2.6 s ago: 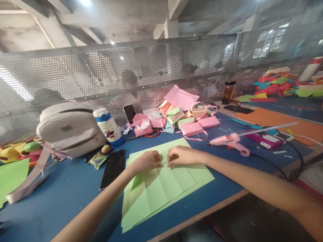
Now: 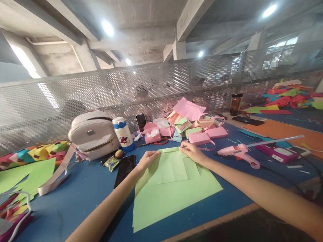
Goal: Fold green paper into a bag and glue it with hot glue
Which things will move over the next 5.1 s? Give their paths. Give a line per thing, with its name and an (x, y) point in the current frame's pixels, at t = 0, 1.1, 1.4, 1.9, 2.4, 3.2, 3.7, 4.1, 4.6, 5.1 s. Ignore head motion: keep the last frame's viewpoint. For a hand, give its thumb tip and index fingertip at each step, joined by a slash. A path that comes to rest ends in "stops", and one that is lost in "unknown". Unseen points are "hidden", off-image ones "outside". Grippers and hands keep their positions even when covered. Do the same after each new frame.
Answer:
creased light green paper sheet: (169, 166) (171, 161) (171, 161) (172, 160) (169, 166) (172, 181) (172, 187) (172, 180) (175, 183) (170, 176)
left hand: (163, 152)/(157, 160) (164, 154)/(160, 160) (164, 155)/(161, 160) (164, 158)/(161, 160) (164, 155)/(162, 160) (169, 159)/(162, 168) unknown
right hand: (178, 148)/(183, 151) (178, 148)/(180, 149) (178, 149)/(180, 149) (178, 149)/(179, 149) (176, 151)/(181, 153) (174, 156)/(177, 158) (172, 160)/(174, 163) (174, 156)/(177, 158) (172, 159)/(174, 161) (176, 155)/(178, 156)

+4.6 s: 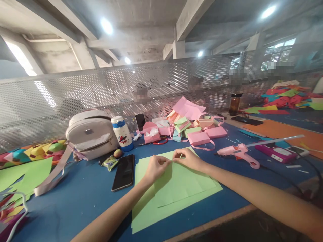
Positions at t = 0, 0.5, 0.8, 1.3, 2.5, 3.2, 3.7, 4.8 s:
creased light green paper sheet: (175, 183) (170, 175) (168, 171) (169, 165) (164, 164) (167, 165) (165, 162) (166, 165)
left hand: (173, 160)/(169, 168) (169, 156)/(164, 164) (166, 153)/(163, 159) (164, 152)/(163, 149) (159, 148)/(160, 151) (157, 150)/(159, 147) (153, 145)/(153, 144) (153, 146)/(152, 147)
right hand: (172, 159)/(174, 161) (175, 154)/(178, 156) (175, 151)/(178, 154) (178, 147)/(180, 149) (178, 156)/(172, 151) (180, 152)/(174, 148) (179, 151)/(174, 145) (178, 147)/(176, 149)

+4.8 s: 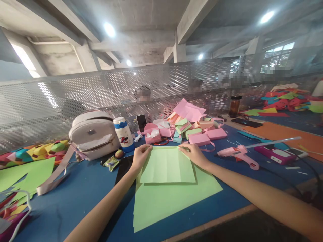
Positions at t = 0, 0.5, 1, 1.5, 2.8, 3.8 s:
creased light green paper sheet: (167, 165) (167, 165) (168, 169) (180, 203) (170, 179) (178, 184)
left hand: (154, 146)/(153, 148) (154, 146)/(152, 145) (160, 155)/(160, 151) (173, 176)/(172, 155) (159, 166)/(158, 165) (165, 158)/(165, 164)
right hand: (179, 148)/(177, 150) (180, 143)/(180, 149) (179, 146)/(180, 149) (174, 170)/(175, 171) (181, 159)/(181, 160) (177, 157)/(176, 157)

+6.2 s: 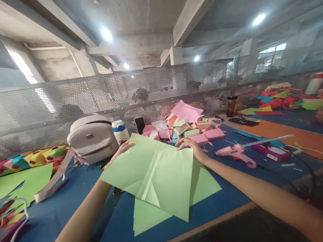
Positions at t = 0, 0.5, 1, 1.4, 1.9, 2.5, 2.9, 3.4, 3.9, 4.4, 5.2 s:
creased light green paper sheet: (152, 175) (162, 192) (165, 165) (167, 159) (171, 167) (169, 164) (176, 171) (171, 184) (170, 181) (176, 180) (180, 162)
left hand: (134, 143)/(135, 141) (149, 151)/(148, 145) (148, 143)/(151, 142) (156, 153)/(156, 152) (154, 154)/(153, 156) (148, 154)/(154, 151) (163, 159)/(160, 165) (166, 159)/(157, 168) (154, 160)/(151, 169) (161, 158)/(159, 165) (142, 146)/(143, 150)
right hand: (177, 153)/(177, 152) (175, 152)/(170, 165) (176, 150)/(176, 152) (178, 149)/(179, 147) (183, 147)/(181, 148) (179, 148)/(179, 143) (177, 150)/(176, 148) (166, 158)/(164, 159) (176, 150)/(176, 153) (178, 153)/(173, 145) (183, 138)/(185, 141)

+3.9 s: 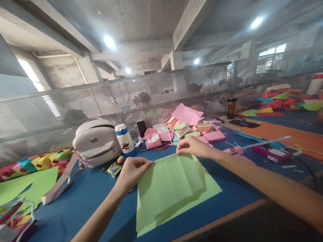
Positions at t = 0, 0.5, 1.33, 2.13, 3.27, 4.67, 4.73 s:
creased light green paper sheet: (171, 183) (177, 181) (180, 164) (183, 154) (171, 168) stops
left hand: (156, 162)/(153, 171) (162, 161)/(160, 167) (144, 149)/(145, 153) (153, 147)/(147, 140) (156, 160)/(157, 163) (157, 161)/(155, 155) (156, 161)/(154, 155)
right hand: (177, 153)/(177, 156) (178, 155)/(173, 147) (183, 141)/(185, 144) unknown

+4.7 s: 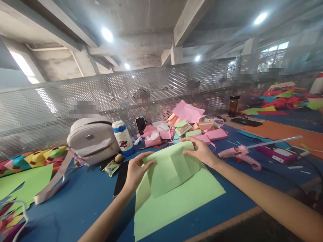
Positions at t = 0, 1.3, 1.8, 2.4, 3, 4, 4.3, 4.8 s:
creased light green paper sheet: (172, 168) (166, 161) (168, 159) (168, 158) (167, 159) (168, 158) (168, 159) (170, 162)
left hand: (156, 161)/(154, 154) (145, 155)/(144, 153) (147, 155)/(145, 152) (146, 155)/(146, 154) (147, 156)/(148, 154) (147, 155)/(147, 155) (148, 155)/(147, 155) (149, 157)/(150, 160)
right hand: (182, 152)/(181, 142) (186, 143)/(187, 138) (187, 141)/(189, 136) (186, 145)/(184, 140) (186, 145)/(185, 141) (187, 144)/(186, 143) (188, 142)/(186, 143) (185, 148)/(182, 146)

